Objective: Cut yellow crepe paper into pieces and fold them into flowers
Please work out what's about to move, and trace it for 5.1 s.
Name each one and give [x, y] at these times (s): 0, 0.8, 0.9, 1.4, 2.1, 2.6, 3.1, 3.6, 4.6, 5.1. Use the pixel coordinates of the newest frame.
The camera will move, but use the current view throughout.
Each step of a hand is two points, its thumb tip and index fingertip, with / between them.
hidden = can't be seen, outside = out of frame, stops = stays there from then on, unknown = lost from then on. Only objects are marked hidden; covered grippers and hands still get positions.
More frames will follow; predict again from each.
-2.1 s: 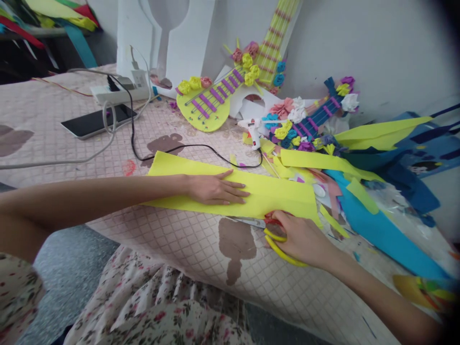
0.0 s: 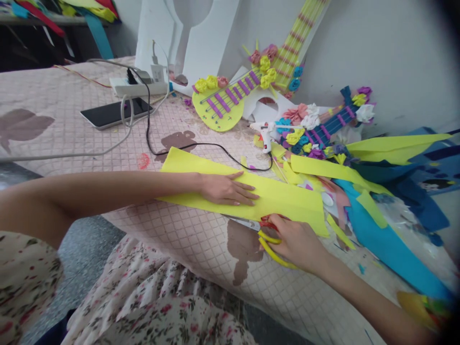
scissors with yellow and red handles: [265, 232] [257, 228] [257, 229] [252, 227] [249, 227] [242, 223] [242, 225] [236, 222] [229, 221] [230, 221]
wide yellow crepe paper sheet: [248, 190] [248, 191] [248, 191] [248, 190] [248, 194] [241, 190] [239, 191] [238, 190] stops
left hand: [239, 207]/[260, 211] [239, 207]/[258, 211] [240, 206]/[258, 211] [240, 207]/[258, 211] [236, 196]/[255, 199] [218, 193]/[237, 193] stops
right hand: [262, 239]/[268, 227] [252, 239]/[260, 224] [252, 239]/[261, 224] [248, 236]/[256, 223] [244, 240]/[255, 223] [237, 236]/[246, 218] [238, 236]/[246, 220] [231, 233]/[240, 217] [223, 232]/[235, 218] [225, 233]/[235, 219]

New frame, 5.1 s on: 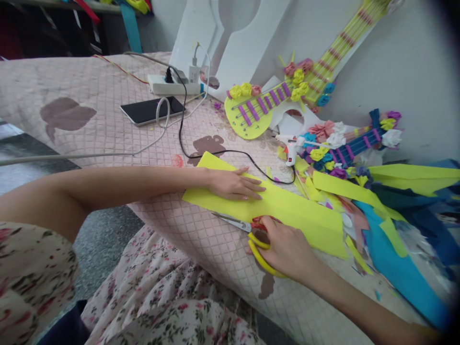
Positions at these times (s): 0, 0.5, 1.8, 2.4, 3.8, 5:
scissors with yellow and red handles: [255, 232] [247, 228] [240, 225] [231, 219] [224, 216] [293, 191]
left hand: [247, 200]/[265, 203] [233, 192]/[250, 194] [232, 190]/[249, 194] [233, 191]/[249, 194] [232, 191]/[248, 195] [249, 195]/[247, 198]
right hand: [250, 244]/[261, 231] [241, 237]/[253, 225] [236, 236]/[247, 223] [227, 229]/[239, 218] [218, 224]/[232, 215] [301, 202]/[295, 189]

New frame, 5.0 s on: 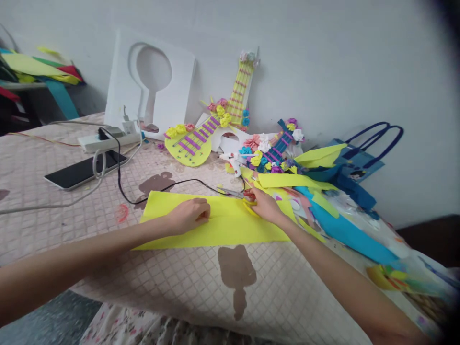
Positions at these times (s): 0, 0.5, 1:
scissors with yellow and red handles: [247, 198] [277, 189] [305, 180]
wide yellow crepe paper sheet: [223, 211] [262, 194] [292, 182]
narrow yellow crepe paper strip: [216, 236] [224, 235] [228, 225]
left hand: [205, 218]/[205, 221] [212, 225]/[211, 227] [214, 212]/[213, 214]

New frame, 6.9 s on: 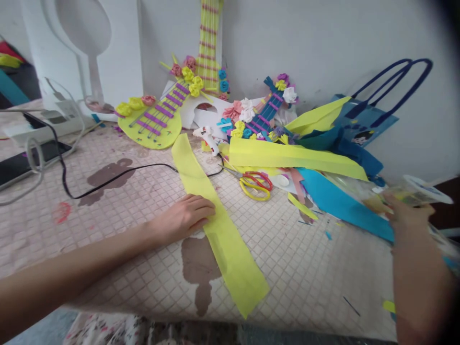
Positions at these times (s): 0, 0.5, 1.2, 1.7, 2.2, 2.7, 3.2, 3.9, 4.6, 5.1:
narrow yellow crepe paper strip: [217, 220] [217, 221] [217, 223] [201, 184] [198, 190] [200, 188] [200, 187] [204, 192] [205, 193] [198, 193]
left hand: [209, 220]/[216, 217] [211, 226]/[218, 220] [221, 250]/[215, 253] [197, 198]/[193, 202] [192, 177]/[191, 175] [193, 163]/[188, 152] [193, 162]/[190, 150] [198, 164]/[197, 151] [203, 166]/[197, 160] [200, 155]/[194, 154]

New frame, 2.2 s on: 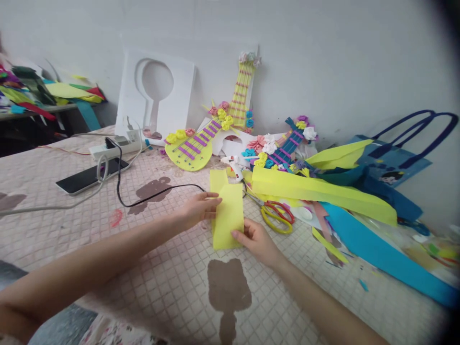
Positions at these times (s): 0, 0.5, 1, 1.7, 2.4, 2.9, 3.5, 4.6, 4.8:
narrow yellow crepe paper strip: [227, 213] [227, 211] [226, 209] [229, 214] [231, 216] [227, 216] [226, 239] [215, 246] [214, 244]
left hand: [224, 200]/[220, 198] [222, 186]/[217, 176] [221, 185]/[218, 174] [225, 188]/[224, 176] [228, 190]/[225, 183] [229, 181]/[223, 179] [233, 198]/[229, 196] [233, 205]/[230, 205] [232, 205]/[228, 206]
right hand: [232, 232]/[228, 227] [235, 234]/[239, 210] [236, 234]/[233, 228] [238, 239]/[234, 234] [241, 237]/[236, 234] [242, 242]/[235, 231] [238, 203]/[235, 201] [236, 206]/[237, 209] [239, 204]/[239, 213]

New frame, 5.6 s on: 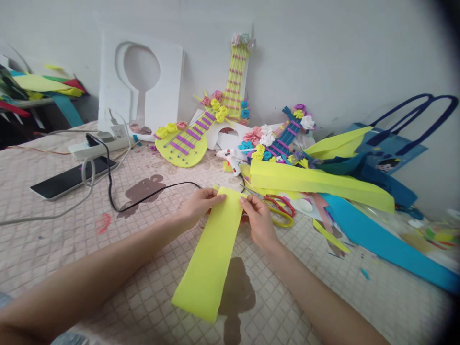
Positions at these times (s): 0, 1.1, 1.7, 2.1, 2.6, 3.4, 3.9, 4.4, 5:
narrow yellow crepe paper strip: [213, 252] [213, 255] [213, 255] [227, 236] [238, 230] [226, 260] [226, 261] [224, 263] [222, 235]
left hand: [229, 198]/[222, 203] [230, 198]/[221, 203] [237, 211]/[232, 216] [238, 223]/[238, 223] [235, 233]/[238, 232] [232, 200]/[226, 202] [232, 201]/[225, 203] [232, 200]/[225, 202] [215, 180]/[209, 183]
right hand: [241, 198]/[242, 207] [239, 199]/[239, 201] [241, 197]/[243, 201] [255, 190]/[258, 193] [262, 187]/[264, 191] [238, 199]/[239, 203] [237, 200]/[237, 203] [236, 201]/[235, 201] [221, 227]/[216, 218]

